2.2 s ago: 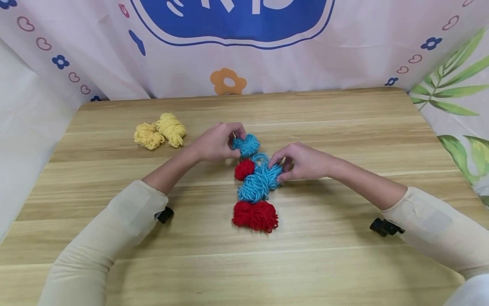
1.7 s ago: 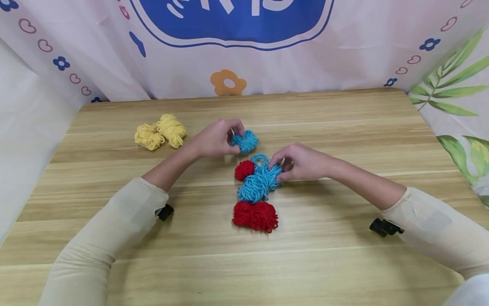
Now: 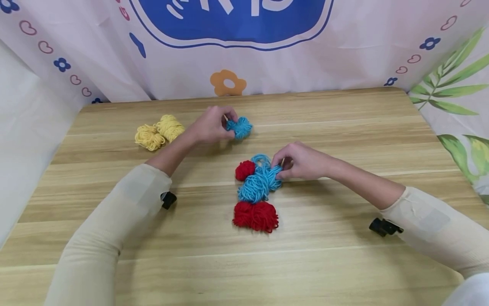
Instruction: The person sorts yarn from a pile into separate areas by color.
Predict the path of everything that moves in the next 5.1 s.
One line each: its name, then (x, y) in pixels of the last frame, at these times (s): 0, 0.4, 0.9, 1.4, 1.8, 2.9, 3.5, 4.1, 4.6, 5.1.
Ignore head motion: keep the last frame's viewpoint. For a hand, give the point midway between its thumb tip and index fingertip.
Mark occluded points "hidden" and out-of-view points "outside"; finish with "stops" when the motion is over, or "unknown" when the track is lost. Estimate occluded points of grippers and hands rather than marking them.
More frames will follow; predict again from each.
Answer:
small blue yarn bundle: (240, 128) (240, 124) (241, 119) (243, 116) (239, 112) (235, 111) stops
large blue yarn bundle: (259, 180) (259, 180) (259, 180) (259, 180) (259, 180) (259, 181) (261, 180) (265, 178) (268, 177) (269, 176)
left hand: (229, 129) (229, 124) (230, 121) (234, 118) (229, 113) (224, 113) (223, 114) (224, 115) (224, 120) (223, 126)
right hand: (268, 176) (268, 176) (268, 176) (267, 176) (267, 176) (268, 176) (269, 173) (271, 171) (274, 170) (276, 167)

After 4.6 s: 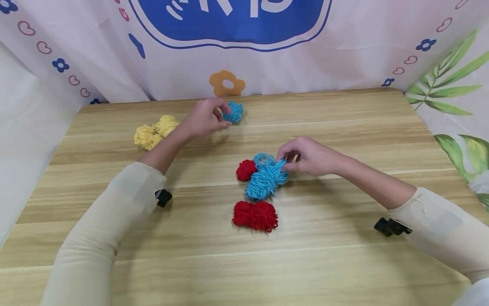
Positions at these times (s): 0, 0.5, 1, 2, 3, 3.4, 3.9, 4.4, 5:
large blue yarn bundle: (267, 177) (269, 176) (269, 171) (267, 158) (269, 137) (267, 128) (267, 116) (266, 111) (264, 104)
left hand: (224, 121) (223, 126) (222, 131) (221, 137) (223, 141) stops
right hand: (273, 170) (275, 167) (277, 162) (276, 149) (281, 131) (279, 124) (278, 114) (276, 111) (272, 105)

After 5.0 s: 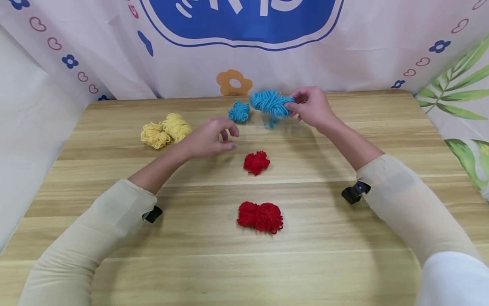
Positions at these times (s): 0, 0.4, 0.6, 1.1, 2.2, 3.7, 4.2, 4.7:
left hand: (230, 142) (230, 142) (229, 143) (230, 144) (231, 147) (237, 152) stops
right hand: (280, 105) (278, 102) (278, 101) (273, 104) (266, 118) (273, 161) (270, 178) (267, 194)

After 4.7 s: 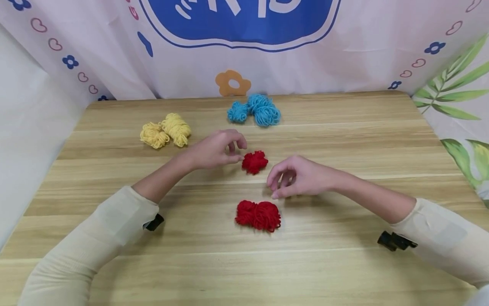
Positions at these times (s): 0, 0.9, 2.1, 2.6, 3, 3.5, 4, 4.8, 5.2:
large red yarn bundle: (258, 215) (258, 216) (260, 217) (266, 212) (270, 207) (276, 198) (285, 182) (300, 158) (305, 151)
left hand: (237, 154) (240, 154) (247, 155) (249, 156) stops
right hand: (264, 193) (262, 214) (270, 211) (274, 204) (276, 198) (284, 187) (295, 172) (309, 153) (312, 146)

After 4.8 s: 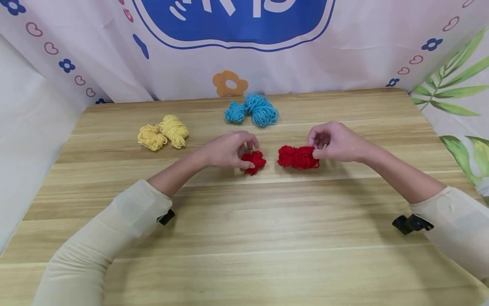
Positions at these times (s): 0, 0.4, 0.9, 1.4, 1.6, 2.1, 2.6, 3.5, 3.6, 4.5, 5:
large red yarn bundle: (298, 157) (303, 150) (310, 140) (314, 135) (315, 133) (320, 127) (324, 122) (328, 117) (328, 117) (330, 114) (334, 112)
right hand: (306, 152) (310, 146) (317, 136) (321, 132) (323, 130) (329, 124) (332, 119) (335, 113) (335, 113) (336, 111) (341, 110)

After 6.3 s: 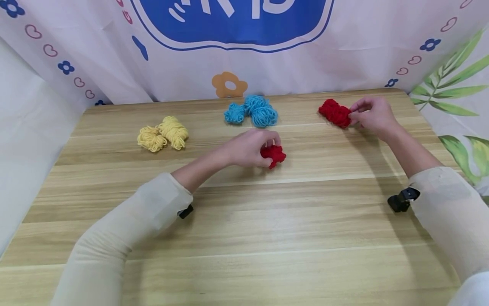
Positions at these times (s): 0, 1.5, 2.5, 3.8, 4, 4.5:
small red yarn bundle: (274, 156) (302, 141) (308, 134) (316, 127) (316, 125) (314, 124)
left hand: (269, 156) (297, 140) (302, 133) (310, 125) (309, 123) (307, 122)
right hand: (342, 113) (342, 114) (343, 115) (349, 118) (350, 119) (349, 124)

